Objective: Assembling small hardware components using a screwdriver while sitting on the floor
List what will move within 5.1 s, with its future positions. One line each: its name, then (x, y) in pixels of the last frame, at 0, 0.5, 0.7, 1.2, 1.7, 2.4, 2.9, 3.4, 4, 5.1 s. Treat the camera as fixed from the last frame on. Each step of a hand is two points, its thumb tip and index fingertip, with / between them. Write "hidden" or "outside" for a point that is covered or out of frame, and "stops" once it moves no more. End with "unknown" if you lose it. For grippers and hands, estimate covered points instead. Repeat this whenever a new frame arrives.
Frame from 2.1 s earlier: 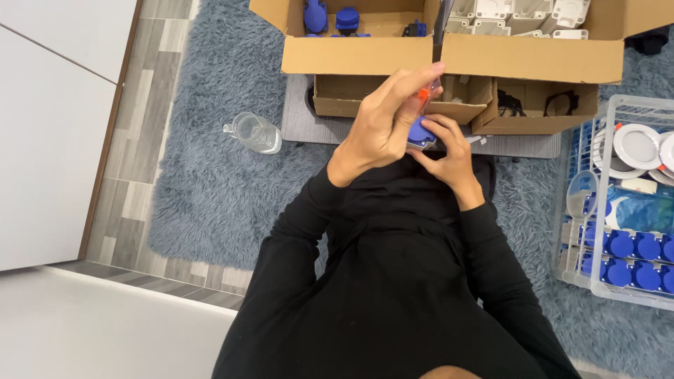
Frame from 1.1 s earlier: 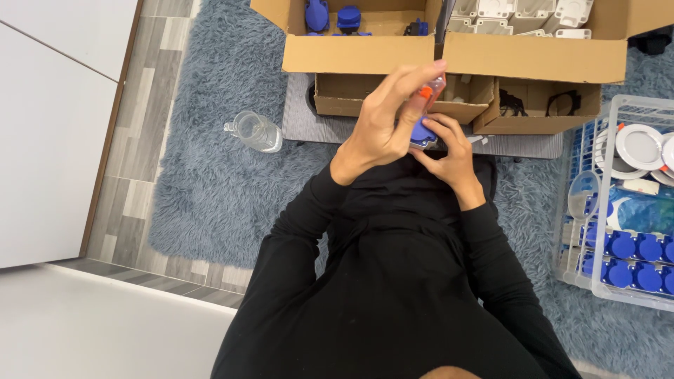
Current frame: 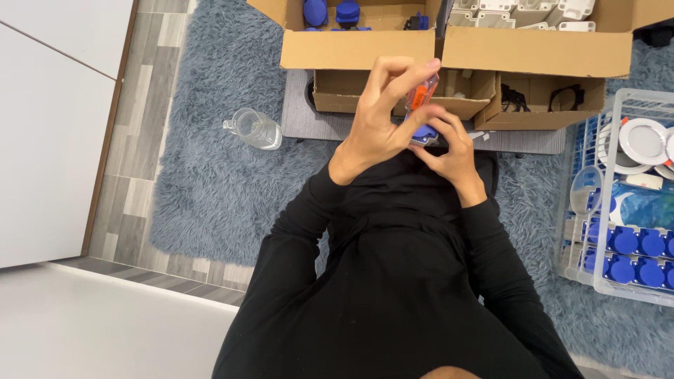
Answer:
orange-handled screwdriver: (420, 96) (419, 96) (422, 84) (422, 82) (424, 121) (353, 83) (364, 75) (362, 78) (364, 78) (327, 84)
left hand: (442, 111)/(435, 68) (442, 111)/(435, 68) (425, 97)/(428, 61) (430, 96)/(429, 57) (435, 134)/(436, 103) (371, 92)/(332, 75) (381, 76)/(361, 59) (379, 82)/(358, 65) (381, 83)/(363, 64) (345, 88)/(291, 83)
right hand: (412, 145)/(427, 118) (412, 145)/(427, 119) (410, 148)/(425, 118) (413, 149)/(427, 120) (420, 148)/(427, 133) (415, 149)/(428, 123) (414, 150)/(428, 122) (414, 151)/(428, 124) (414, 151)/(428, 123) (415, 100)/(421, 79)

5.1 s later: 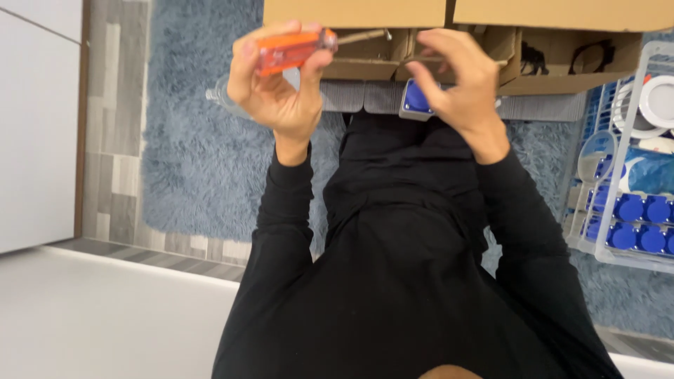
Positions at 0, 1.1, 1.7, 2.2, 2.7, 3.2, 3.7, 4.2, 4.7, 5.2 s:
orange-handled screwdriver: (305, 47) (316, 93) (328, 99) (334, 57) (378, 53) (393, 52) (418, 17) (417, 8) (418, 7) (419, 14)
small metal screw: (388, 35) (418, 70) (441, 75) (399, 75) (404, 90) (407, 91) (410, 89) (410, 90) hidden hidden
left hand: (328, 51)/(259, 49) (332, 113)/(256, 101) (341, 116)/(253, 102) (362, 60)/(300, 38) (400, 58)/(364, 33) (414, 50)/(387, 38) (443, 27)/(432, 6) (440, 13)/outside (439, 19)/outside (434, 17)/outside
right hand: (413, 61)/(420, 35) (423, 73)/(427, 61) (441, 78)/(447, 63) (402, 111)/(405, 103) (404, 111)/(415, 114) (406, 109)/(418, 121) stops

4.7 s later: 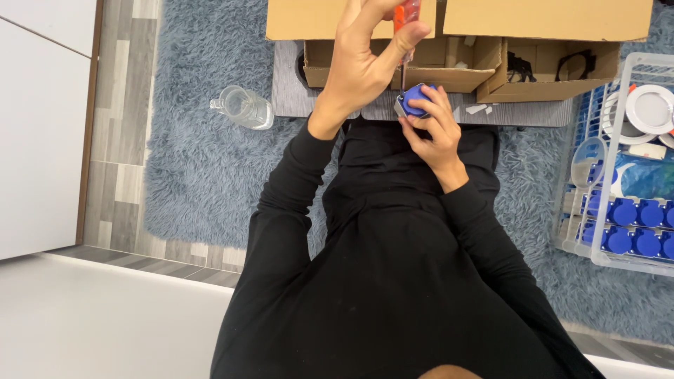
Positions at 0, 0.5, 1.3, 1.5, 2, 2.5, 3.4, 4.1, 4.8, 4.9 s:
orange-handled screwdriver: (406, 21) (408, 28) (411, 35) (413, 30) (410, 27) (415, 36) (410, 38) (411, 29) (417, 42) (418, 43)
left hand: (426, 32)/(418, 6) (421, 30)/outside (408, 20)/outside (435, 47)/outside (433, 40)/outside (422, 27)/outside (404, 20)/outside (432, 39)/outside (416, 32)/outside (416, 30)/outside

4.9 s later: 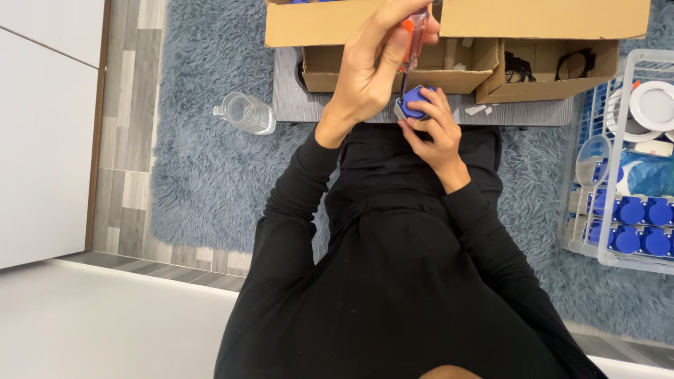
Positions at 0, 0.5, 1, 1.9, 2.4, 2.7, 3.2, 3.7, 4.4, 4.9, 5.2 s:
orange-handled screwdriver: (412, 45) (414, 37) (411, 33) (409, 29) (408, 43) (407, 32) (402, 39) (405, 41) (402, 36) stops
left hand: (409, 33)/outside (435, 54)/(431, 2) (435, 50)/(429, 5) (420, 39)/(416, 1) (408, 35)/outside (418, 39)/(417, 1) (402, 37)/outside (405, 39)/outside (425, 49)/outside (426, 53)/outside (397, 40)/outside

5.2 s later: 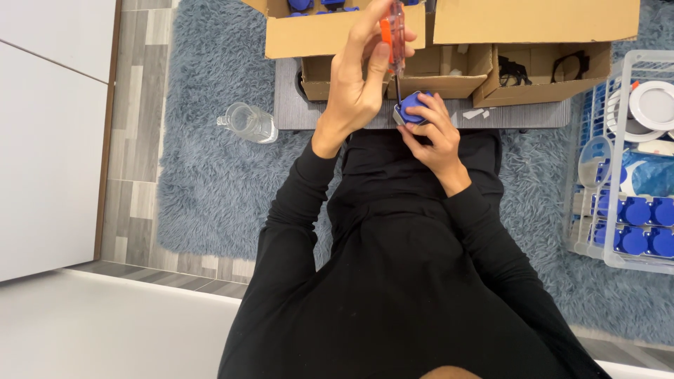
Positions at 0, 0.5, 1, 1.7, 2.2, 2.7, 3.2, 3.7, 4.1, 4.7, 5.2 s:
orange-handled screwdriver: (394, 44) (391, 48) (411, 197) (419, 232) stops
white socket box with blue cap: (413, 109) (412, 109) (417, 109) (425, 138) (413, 168) stops
left hand: (391, 47)/(387, 3) (414, 69)/(386, 11) (409, 195)/(422, 190) (411, 224)/(427, 211) (401, 165)/(409, 142) (404, 171)/(404, 140) (409, 174)/(410, 145) (416, 187)/(412, 143) (401, 163)/(406, 143) (407, 171)/(404, 140) (405, 171)/(408, 146)
right hand: (400, 126)/(412, 133) (400, 126)/(410, 133) (403, 126)/(428, 104) (417, 152)/(449, 115) (406, 188)/(428, 142) (415, 187)/(427, 146) (412, 191)/(421, 148) (419, 176)/(426, 141) (415, 181)/(423, 147) (427, 169)/(429, 139) (415, 184)/(423, 147)

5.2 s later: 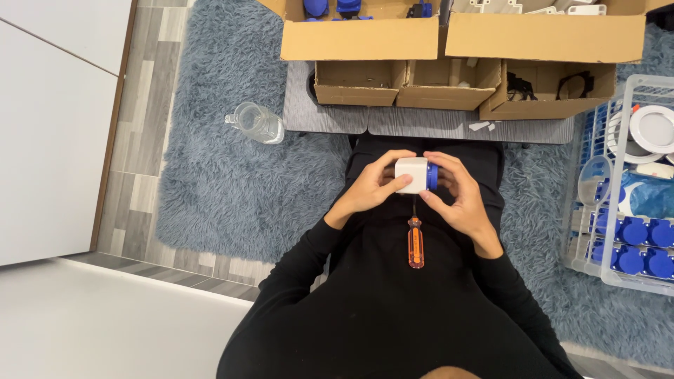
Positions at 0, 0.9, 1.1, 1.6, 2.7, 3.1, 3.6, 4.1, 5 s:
left hand: (409, 180)/(413, 155) (406, 171)/(416, 155) (415, 188)/(421, 160) (412, 178)/(417, 149) (418, 194)/(420, 153) (413, 188)/(413, 147) (416, 198)/(418, 154) (414, 185)/(416, 147) (417, 192)/(418, 151)
right hand: (419, 192)/(429, 157) (416, 194)/(423, 166) (429, 187)/(434, 152) (417, 191)/(430, 156) (441, 175)/(439, 147) (420, 188)/(436, 149) (434, 175)/(434, 144) (415, 193)/(427, 154) (417, 188)/(433, 150)

